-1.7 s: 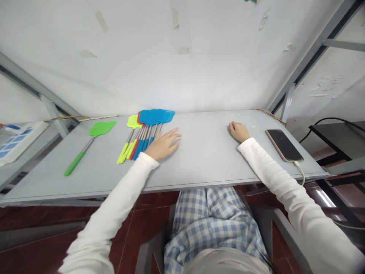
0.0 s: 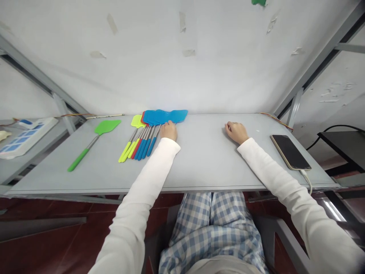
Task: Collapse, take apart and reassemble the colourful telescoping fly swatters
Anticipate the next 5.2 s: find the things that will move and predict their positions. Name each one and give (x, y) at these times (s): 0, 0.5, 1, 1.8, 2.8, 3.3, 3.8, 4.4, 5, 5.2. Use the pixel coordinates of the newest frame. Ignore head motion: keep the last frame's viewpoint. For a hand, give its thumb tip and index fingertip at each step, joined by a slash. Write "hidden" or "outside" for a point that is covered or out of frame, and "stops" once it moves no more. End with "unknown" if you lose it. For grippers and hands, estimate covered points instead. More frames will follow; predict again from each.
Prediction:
blue telescoping fly swatter: (169, 128) (205, 130) (207, 127) (215, 127) (209, 120) (207, 121) (211, 123) (211, 130) (207, 131) (208, 131)
left hand: (174, 126)/(173, 124) (205, 132)/(206, 129) (203, 130)/(204, 127) (201, 131)/(201, 128) (175, 124)/(171, 124) (175, 124)/(170, 127) (187, 122)/(183, 129) (207, 133)/(202, 131) (203, 134)/(201, 132) (203, 134)/(201, 132)
right hand: (226, 125)/(227, 129) (212, 133)/(207, 129) (217, 128)/(213, 126) (215, 127)/(215, 128) (240, 118)/(238, 118) (238, 117)/(238, 120) (224, 124)/(223, 126) (213, 130)/(214, 130) (210, 132)/(211, 132) (210, 132)/(211, 132)

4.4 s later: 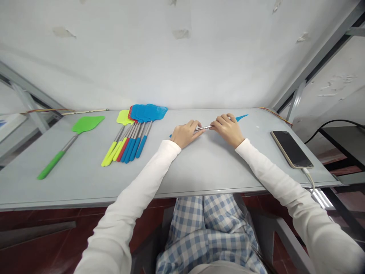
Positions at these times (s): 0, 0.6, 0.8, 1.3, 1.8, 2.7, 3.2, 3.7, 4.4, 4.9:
blue telescoping fly swatter: (208, 127) (204, 128) (204, 128) (205, 122) (215, 121) (205, 112) (202, 111) (198, 115) (203, 120) (199, 119)
left hand: (204, 130)/(198, 128) (199, 131)/(197, 129) (199, 132)/(197, 129) (192, 127)/(189, 126) (192, 123)/(190, 122) (163, 117)/(160, 121) (153, 116)/(150, 123) (152, 115)/(151, 124) (174, 117)/(176, 123) (180, 117)/(178, 125)
right hand: (210, 126)/(211, 126) (207, 129)/(207, 129) (207, 129)/(208, 128) (216, 121)/(217, 120) (212, 123)/(211, 122) (240, 108)/(235, 111) (238, 110)/(236, 112) (240, 111)/(240, 113) (212, 119)/(215, 122) (214, 121)/(213, 117)

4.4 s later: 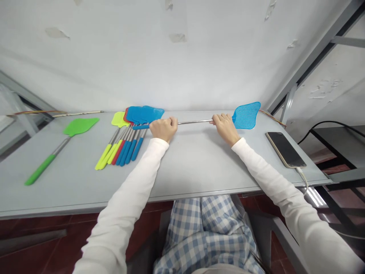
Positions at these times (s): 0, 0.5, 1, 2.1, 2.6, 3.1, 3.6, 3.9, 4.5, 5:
blue telescoping fly swatter: (200, 122) (196, 121) (191, 121) (200, 124) (209, 128) (234, 130) (237, 128) (241, 128) (246, 134) (246, 134)
blue telescoping fly swatter: (144, 131) (144, 131) (144, 131) (144, 131) (144, 131) (144, 129) (166, 123) (180, 123) (190, 128) (197, 128)
left hand: (171, 119)/(173, 125) (177, 119)/(175, 127) (170, 118)/(168, 127) (204, 136)/(202, 123) (208, 138)/(208, 125) (152, 126)/(150, 122) (168, 125)/(169, 121) (181, 125)/(183, 122) (193, 129)/(193, 127) (199, 131)/(198, 129)
right hand: (209, 121)/(211, 124) (211, 122)/(209, 119) (218, 116)/(230, 100) (216, 117)/(221, 118) (208, 128)/(211, 132) (234, 129)/(234, 132) (240, 131)/(239, 128) (241, 130)/(243, 126) (203, 134)/(203, 135) (204, 130)/(202, 128)

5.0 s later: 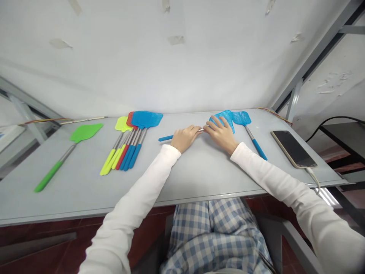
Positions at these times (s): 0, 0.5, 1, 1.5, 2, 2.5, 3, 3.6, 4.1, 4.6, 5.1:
blue telescoping fly swatter: (200, 130) (198, 123) (207, 125) (210, 120) (203, 120) (207, 126) (205, 129) (202, 116) (205, 129) (206, 119) (212, 115)
left hand: (201, 133)/(200, 130) (192, 127)/(190, 126) (198, 129)/(196, 127) (184, 127)/(181, 127) (176, 126)/(172, 127) (193, 132)/(187, 132) (202, 132)/(197, 130) (176, 124)/(172, 124) (202, 131)/(196, 132) (190, 127)/(184, 124) (186, 126)/(183, 124)
right hand: (207, 131)/(204, 129) (215, 122)/(212, 121) (211, 125)/(212, 123) (225, 116)/(225, 117) (234, 114)/(235, 115) (221, 122)/(221, 125) (210, 129)/(211, 128) (228, 113)/(228, 113) (207, 128)/(205, 128) (231, 113)/(225, 116) (235, 111)/(233, 111)

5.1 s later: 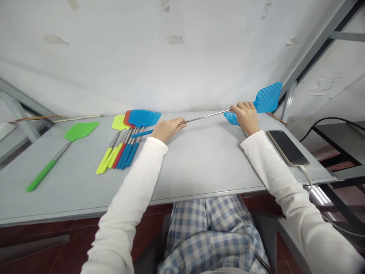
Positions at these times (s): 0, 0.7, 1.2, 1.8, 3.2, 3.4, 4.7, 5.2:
blue telescoping fly swatter: (210, 115) (204, 112) (200, 120) (202, 120) (194, 122) (199, 125) (219, 128) (226, 129)
left hand: (184, 125)/(181, 123) (152, 120)/(151, 121) (171, 123)/(168, 122) (175, 123)/(171, 124) (178, 127)/(176, 127) (179, 128)/(176, 130) (174, 125)/(171, 124) (145, 126)/(144, 124)
right hand: (233, 111)/(231, 111) (247, 106)/(245, 109) (224, 119)/(223, 122) (221, 120)/(220, 123) (217, 114)/(226, 99) (216, 123)/(214, 120) (218, 130)/(219, 130) (224, 133)/(227, 129)

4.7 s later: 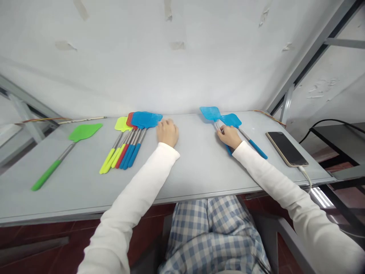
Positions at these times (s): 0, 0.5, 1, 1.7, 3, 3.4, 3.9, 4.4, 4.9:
blue telescoping fly swatter: (219, 129) (226, 130) (234, 130) (242, 132) hidden (237, 126) stops
blue telescoping fly swatter: (142, 135) (144, 134) (166, 126) (179, 127) (203, 121) (213, 130) (212, 119) (211, 120) (212, 116)
left hand: (175, 126)/(173, 125) (148, 127)/(146, 125) (170, 124)/(169, 120) (181, 127)/(183, 125) (185, 128)/(182, 127) (196, 133)/(191, 133) (179, 127)/(173, 130) (169, 126)/(161, 130) (166, 121)/(161, 123)
right hand: (218, 131)/(220, 132) (225, 134)/(227, 131) (231, 132)/(236, 130) (240, 133)/(243, 129) (222, 116)/(221, 117) (203, 133)/(203, 132) (219, 117)/(216, 120) (226, 117)/(222, 119) (231, 114)/(228, 116)

